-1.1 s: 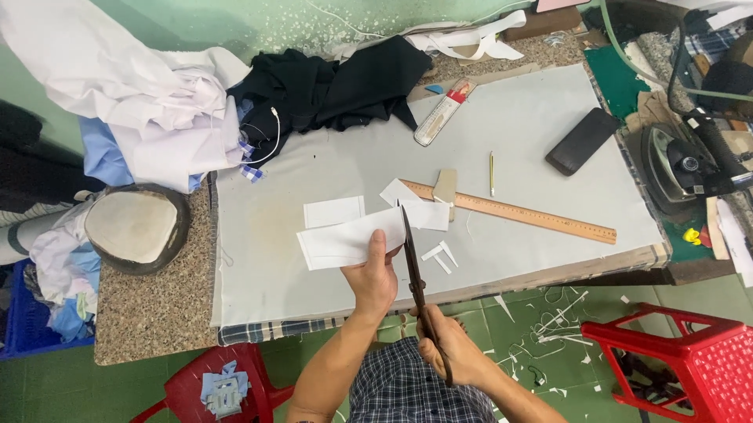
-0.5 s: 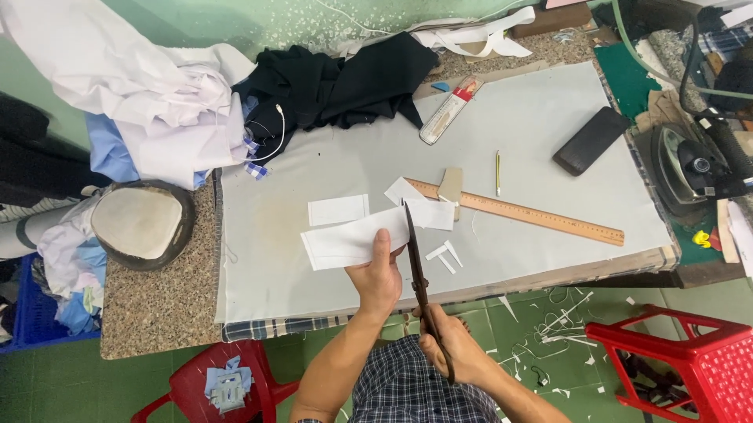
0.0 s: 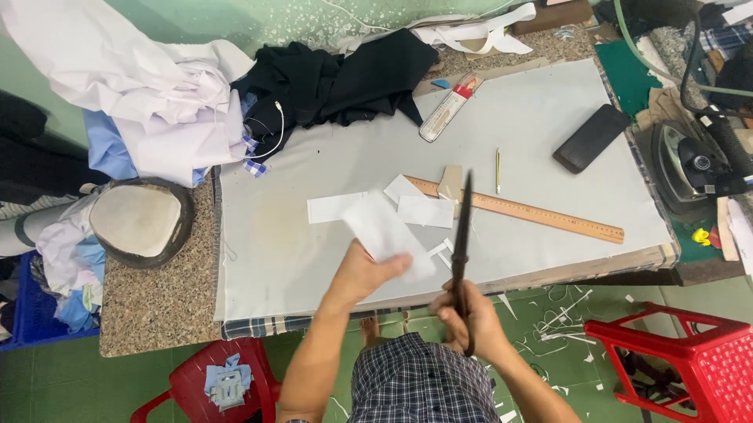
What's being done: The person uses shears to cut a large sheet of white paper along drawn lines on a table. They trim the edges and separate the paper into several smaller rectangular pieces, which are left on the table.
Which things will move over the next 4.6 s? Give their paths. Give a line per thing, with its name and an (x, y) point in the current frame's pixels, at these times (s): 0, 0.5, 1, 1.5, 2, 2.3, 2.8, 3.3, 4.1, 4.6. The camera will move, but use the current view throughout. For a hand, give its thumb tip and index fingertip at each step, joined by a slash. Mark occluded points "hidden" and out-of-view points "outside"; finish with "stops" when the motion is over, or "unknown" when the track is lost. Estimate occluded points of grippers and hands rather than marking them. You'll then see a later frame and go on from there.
large black tailor's shears: (460, 261) (486, 238) (425, 282) (421, 285) (420, 284) (421, 286) (466, 258) (457, 265) (461, 250) (427, 287)
long white paper rectangle: (386, 234) (401, 267) (351, 232) (367, 232) (366, 236) (366, 237) (384, 210) (405, 214) (405, 214) hidden
white paper rectangle with drawn lines: (332, 208) (332, 208) (332, 208) (332, 208) (332, 208) (332, 208) (332, 208) (349, 217) (385, 259) (379, 238)
left hand: (408, 260)/(406, 245) (401, 272)/(406, 274) (366, 231)/(342, 208) (384, 230)/(373, 216) (385, 232)/(374, 219) (384, 233)/(375, 225) (400, 221)/(400, 232) (354, 222)/(341, 216) (391, 249)/(395, 242) (386, 231)/(384, 218)
right hand: (439, 310)/(442, 295) (433, 280)/(455, 259) (430, 336)/(413, 309) (422, 338)/(413, 321) (422, 338)/(412, 321) (423, 338)/(415, 328) (446, 301)/(451, 290) (439, 305)/(445, 298) (438, 307)/(442, 278) (425, 340)/(418, 325)

